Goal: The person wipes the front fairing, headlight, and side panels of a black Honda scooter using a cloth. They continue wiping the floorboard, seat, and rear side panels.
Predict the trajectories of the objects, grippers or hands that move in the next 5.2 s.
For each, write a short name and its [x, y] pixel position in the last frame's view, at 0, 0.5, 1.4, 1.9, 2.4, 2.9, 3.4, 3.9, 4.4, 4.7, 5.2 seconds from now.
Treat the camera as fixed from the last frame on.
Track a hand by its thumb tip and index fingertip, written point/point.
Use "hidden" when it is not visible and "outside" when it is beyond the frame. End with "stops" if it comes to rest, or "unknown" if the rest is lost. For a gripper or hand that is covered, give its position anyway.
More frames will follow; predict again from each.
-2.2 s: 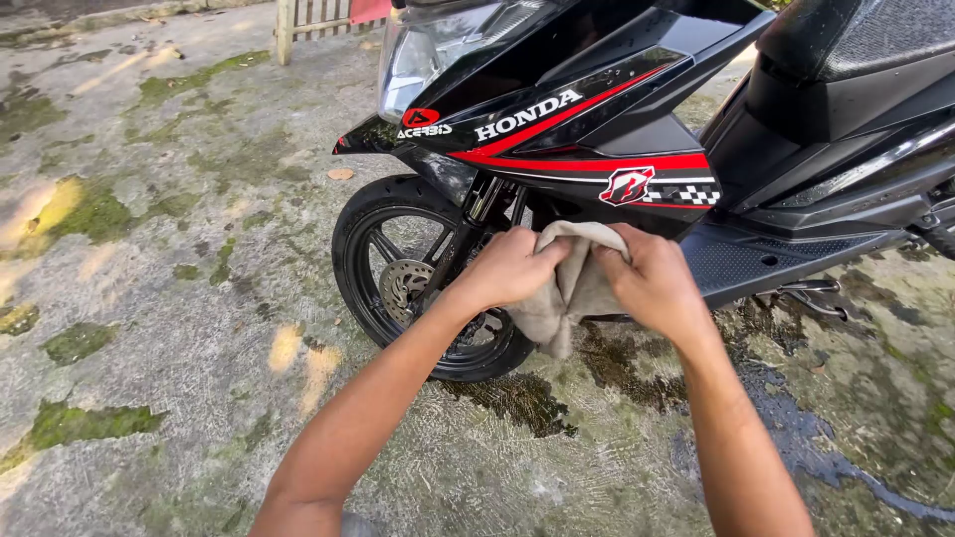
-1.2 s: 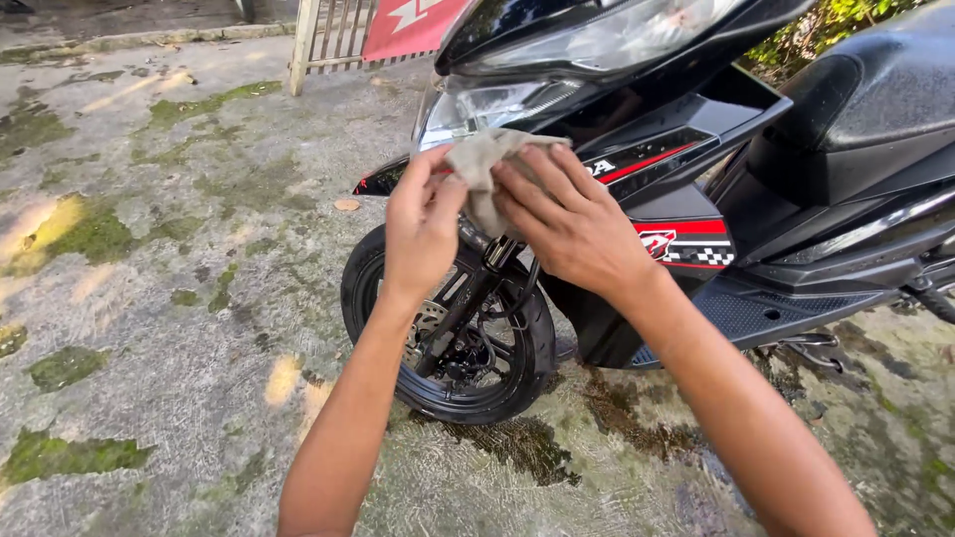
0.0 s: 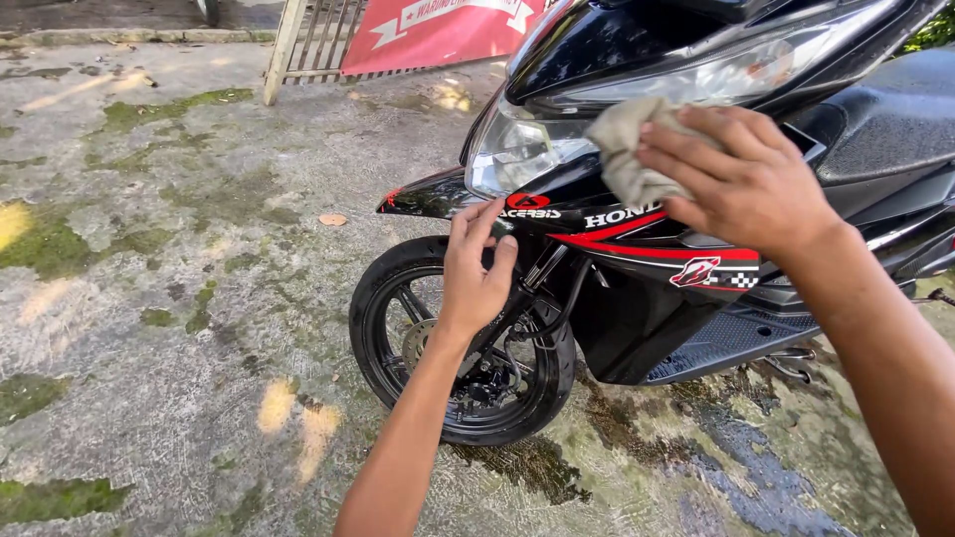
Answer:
beige-grey cleaning cloth: [639, 149] [552, 159] [665, 156] [732, 155] [832, 54] [768, 74] [716, 90] [776, 58] [859, 70] [690, 93] [859, 29]
left hand: [511, 241]/[507, 198] [499, 236]/[489, 198] [500, 241]/[496, 212] stops
right hand: [654, 196]/[639, 140] [503, 191]/[498, 158] outside [702, 174]/[707, 136] [760, 59]/[749, 34] [863, 18]/[841, 41] [702, 86]/[730, 64] [762, 84]/[789, 20] [854, 4]/outside [632, 113]/[645, 61] outside

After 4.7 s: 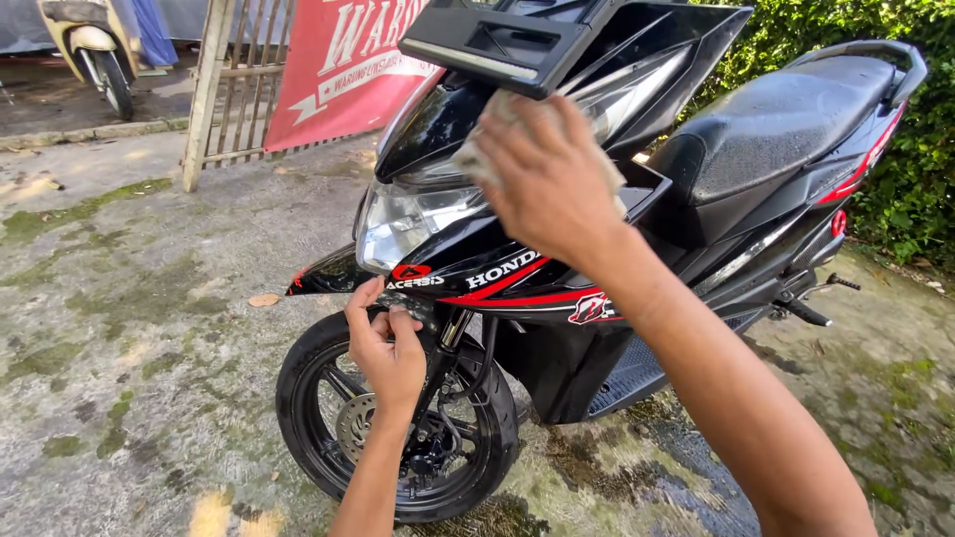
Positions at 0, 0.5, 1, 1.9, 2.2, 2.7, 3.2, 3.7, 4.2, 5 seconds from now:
beige-grey cleaning cloth: [522, 152] [662, 74] [667, 83] [566, 249] [631, 220] [499, 319] [625, 219] [547, 299] [621, 284] [587, 323]
right hand: [474, 177]/[477, 129] [636, 38]/[656, 17] [628, 26]/[654, 30] [563, 279]/[553, 239] [607, 241]/[615, 205] [506, 342]/[494, 325] [619, 226]/[630, 188] [512, 339]/[510, 300] [602, 298]/[609, 267] [555, 346]/[566, 317]

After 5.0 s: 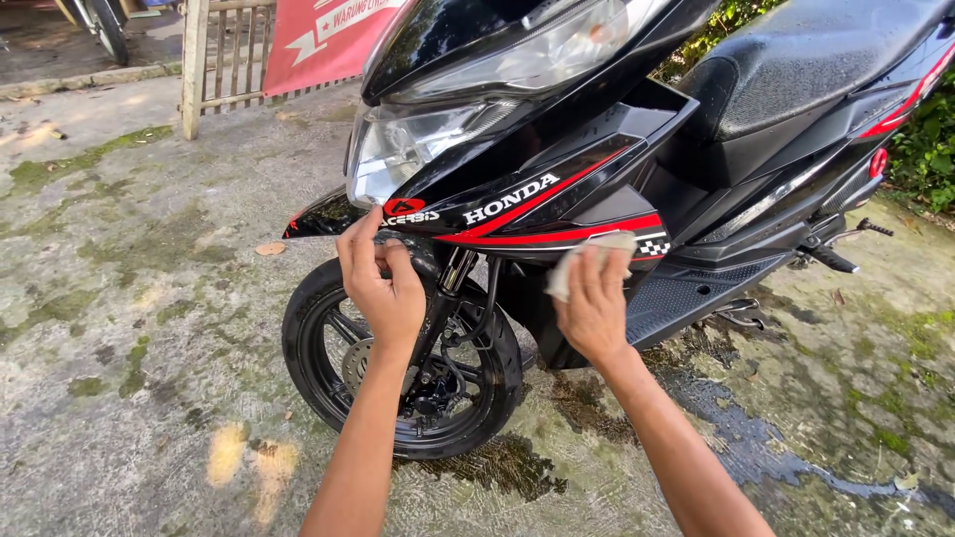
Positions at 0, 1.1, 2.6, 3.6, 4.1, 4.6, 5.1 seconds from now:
beige-grey cleaning cloth: [589, 264] [634, 238] [590, 304] [581, 362] [581, 319] [585, 308] [567, 352]
left hand: [388, 240]/[382, 205] [391, 239]/[367, 196] [407, 240]/[361, 203] [407, 235]/[365, 198] [478, 247]/[445, 199] [501, 255]/[498, 210] [501, 251]/[499, 209]
right hand: [556, 288]/[568, 258] [588, 269]/[616, 231] [548, 324]/[581, 297] [571, 387]/[541, 370] [594, 338]/[565, 317] [561, 332]/[564, 302] [558, 376]/[555, 345]

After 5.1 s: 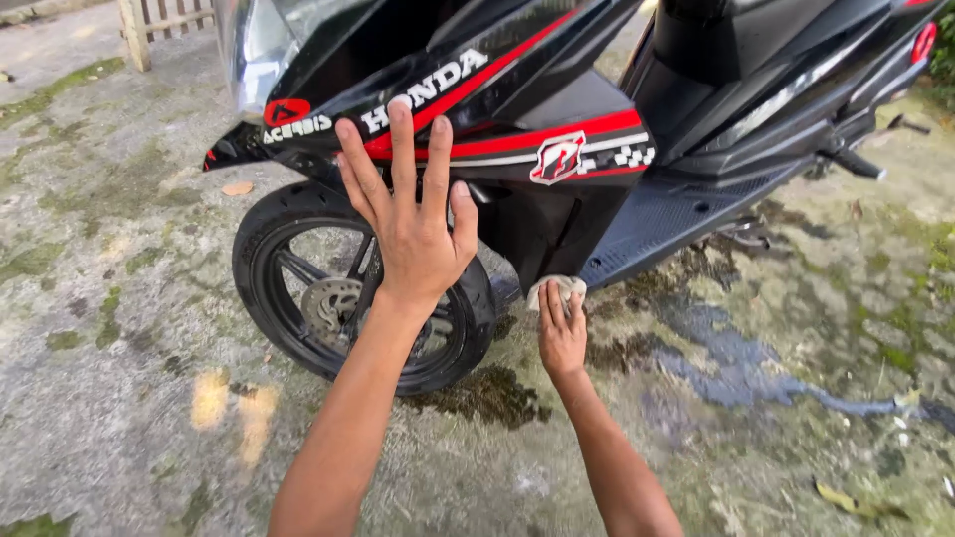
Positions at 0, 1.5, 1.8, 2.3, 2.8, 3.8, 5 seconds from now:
beige-grey cleaning cloth: [557, 289] [535, 295] [610, 160] [566, 195] [570, 231] [518, 197] [548, 109]
left hand: [457, 173]/[444, 116] [448, 178]/[438, 111] [442, 176]/[436, 112] [459, 175]/[454, 111] [450, 170]/[437, 104] [396, 166]/[402, 119] [447, 166]/[424, 112]
right hand: [547, 314]/[543, 282] [549, 271]/[556, 274] [598, 142]/[627, 118] [542, 226]/[543, 203] [542, 239]/[552, 218] [482, 214]/[475, 195] [507, 152]/[529, 123]

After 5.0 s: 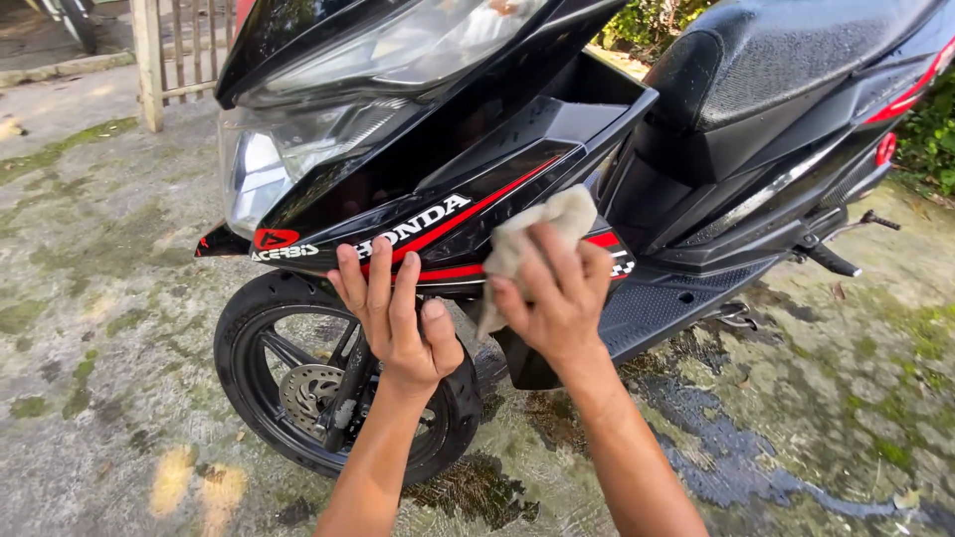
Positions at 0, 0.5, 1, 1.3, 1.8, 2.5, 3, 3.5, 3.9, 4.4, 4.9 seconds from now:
beige-grey cleaning cloth: [537, 239] [664, 250] [669, 310] [641, 312] [658, 332] [552, 264] [548, 271] [538, 272] [503, 270] [506, 276] [619, 317]
left hand: [436, 300]/[415, 249] [517, 262]/[516, 240] [642, 312]/[620, 311] [604, 325]/[597, 323] [653, 297]/[628, 268] [573, 251]/[545, 212] [592, 274]/[573, 237] [588, 271]/[558, 240] [531, 251]/[473, 234] [551, 271]/[511, 249] [630, 332]/[643, 307]
right hand: [497, 278]/[519, 249] [690, 231]/[666, 224] [697, 239]/[679, 242] [675, 255]/[658, 242] [687, 327]/[621, 309] [621, 275]/[631, 244] [634, 242]/[600, 246] [632, 254]/[600, 254] [640, 256]/[607, 255] [660, 243]/[612, 259] [712, 249]/[622, 261]

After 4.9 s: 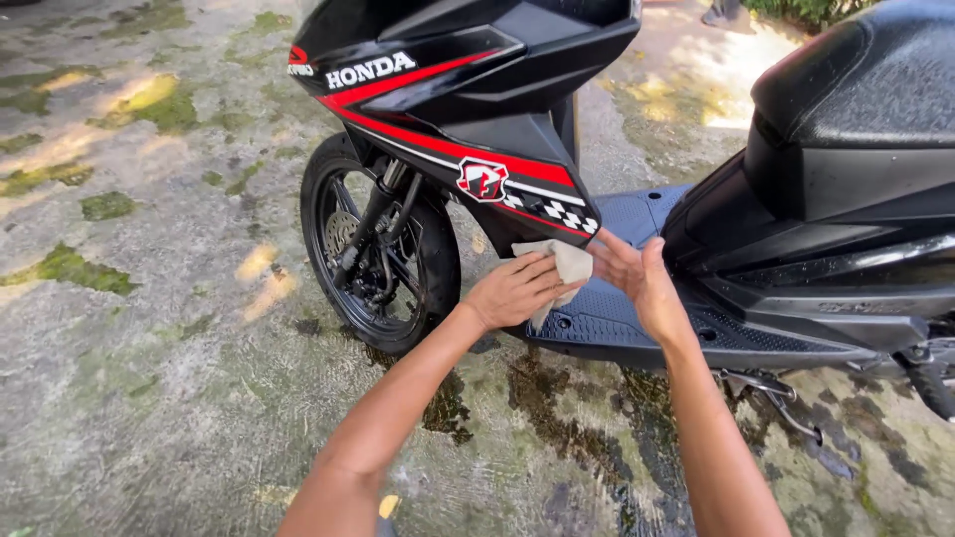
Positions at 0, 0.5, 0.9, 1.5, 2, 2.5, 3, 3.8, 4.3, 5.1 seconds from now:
beige-grey cleaning cloth: [558, 268] [564, 269] [578, 228] [522, 319] [528, 312] [496, 312] [509, 317] [542, 350] [577, 352] [595, 329]
left hand: [561, 287]/[586, 272] [552, 292]/[582, 279] [579, 260]/[606, 237] [530, 328]/[509, 300] [525, 313]/[497, 294] [489, 306]/[486, 299] [493, 302]/[484, 314] [519, 334]/[530, 330] [561, 340]/[555, 340] [604, 302]/[610, 280]
right hand: [668, 237]/[596, 226] [654, 244]/[601, 239] [580, 314]/[595, 289] [585, 319]/[596, 294] [581, 319]/[591, 294] [582, 321]/[596, 297] [588, 319]/[600, 296] [646, 327]/[659, 308] [643, 322]/[656, 307] [616, 313]/[621, 303]

